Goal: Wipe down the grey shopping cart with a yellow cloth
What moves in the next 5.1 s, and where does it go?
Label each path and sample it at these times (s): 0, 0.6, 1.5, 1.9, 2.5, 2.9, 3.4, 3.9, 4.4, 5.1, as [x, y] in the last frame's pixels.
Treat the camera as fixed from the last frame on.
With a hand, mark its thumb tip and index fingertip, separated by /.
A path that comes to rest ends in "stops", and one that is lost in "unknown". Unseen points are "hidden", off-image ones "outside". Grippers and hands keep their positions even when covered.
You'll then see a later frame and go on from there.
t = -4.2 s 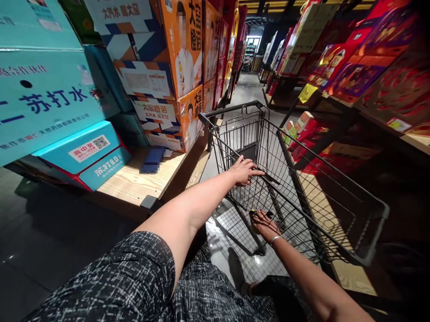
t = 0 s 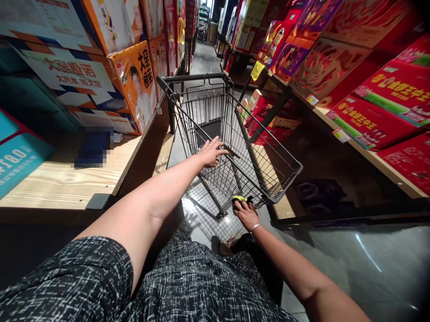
grey wire shopping cart: [232, 145] [232, 148] [227, 150] [230, 152] [234, 147] [236, 145] [236, 144] [235, 143] [242, 143] [240, 143]
yellow cloth: [239, 201] [262, 183] [247, 181] [244, 181] [227, 166] [237, 183] [218, 191] [216, 179] [219, 201] [223, 178]
left hand: [215, 162]/[228, 154] [213, 162]/[225, 153] [98, 148]/[98, 148] [158, 145]/[163, 135] [214, 165]/[226, 158] [221, 160]/[222, 152] [225, 159]/[222, 156] [224, 157]/[222, 154] [237, 175]/[238, 171] [218, 167]/[229, 157]
right hand: [239, 210]/[233, 209] [264, 195]/[254, 183] [247, 188]/[246, 176] [242, 187]/[242, 177] [219, 174]/[214, 172] [234, 190]/[229, 189] [213, 202]/[208, 199] [207, 188]/[208, 191] [216, 211]/[213, 210] [225, 185]/[216, 179]

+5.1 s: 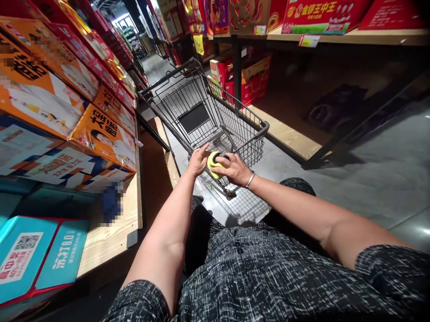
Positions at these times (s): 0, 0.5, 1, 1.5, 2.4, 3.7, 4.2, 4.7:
grey wire shopping cart: [210, 125] [210, 126] [206, 124] [206, 125] [206, 124] [201, 124] [199, 122] [197, 120]
yellow cloth: [216, 164] [220, 160] [221, 186] [218, 157] [221, 155] [222, 149] [230, 142] [223, 179]
left hand: [207, 157]/[210, 143] [211, 155]/[215, 154] [199, 157]/[204, 155] [199, 158]/[200, 157] [192, 159]/[197, 158] [210, 164]/[211, 150] [201, 163]/[207, 153] [214, 153]/[216, 152]
right hand: [221, 168]/[210, 168] [225, 167]/[214, 162] [224, 194]/[220, 195] [221, 166]/[212, 163] [224, 160]/[216, 160] [225, 158]/[215, 152] [234, 152]/[224, 145] [225, 186]/[222, 187]

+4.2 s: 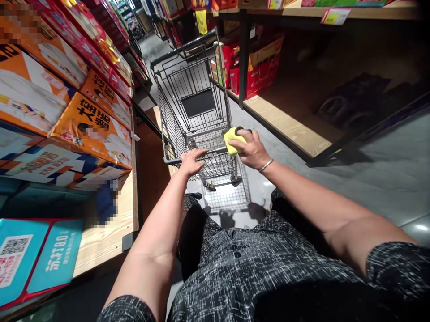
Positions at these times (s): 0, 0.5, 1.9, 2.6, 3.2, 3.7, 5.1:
grey wire shopping cart: [200, 116] [198, 114] [190, 124] [185, 130] [184, 132] [185, 130] [197, 127]
yellow cloth: [234, 140] [224, 177] [234, 177] [222, 142] [227, 179] hidden [222, 131]
left hand: [202, 161]/[209, 150] [216, 152]/[218, 150] [203, 164]/[208, 152] [201, 173]/[206, 167] [221, 168]/[216, 166] [220, 165]/[218, 166] [211, 166]/[213, 165]
right hand: [238, 151]/[227, 143] [227, 184]/[223, 186] [239, 180]/[231, 179] [231, 152]/[217, 150] [228, 183]/[223, 172] unknown

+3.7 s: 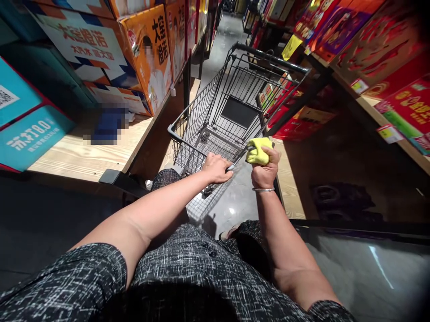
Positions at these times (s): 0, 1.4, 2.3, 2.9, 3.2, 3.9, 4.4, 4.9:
grey wire shopping cart: [230, 121] [242, 127] [262, 149] stops
yellow cloth: hidden [253, 146] [234, 154] [202, 179] [225, 162] [213, 178] [223, 165] [230, 167]
left hand: [234, 172]/[229, 171] [227, 167]/[226, 167] [213, 150]/[212, 157] [217, 143]/[218, 155] [218, 140]/[219, 150] [220, 143]/[216, 151] [215, 145]/[213, 146] [207, 160]/[220, 150]

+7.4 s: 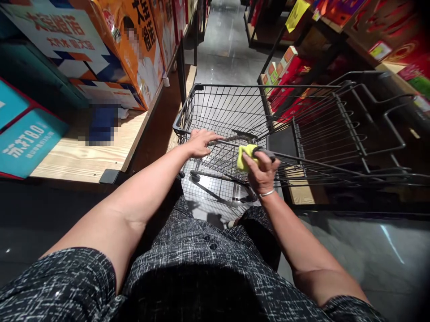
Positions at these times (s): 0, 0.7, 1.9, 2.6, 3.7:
grey wire shopping cart: [261, 139] [258, 138] [255, 134] [254, 134] [252, 132]
yellow cloth: [247, 157] [228, 169] [304, 157] [222, 172] [232, 173]
left hand: [207, 150]/[224, 140] [202, 142]/[214, 135] [210, 141]/[221, 131] [214, 145]/[227, 133] [216, 146]/[232, 128]
right hand: [247, 165]/[241, 155] [233, 175]/[225, 170] [293, 169]/[293, 151] [224, 178]/[218, 175] [234, 181]/[228, 176]

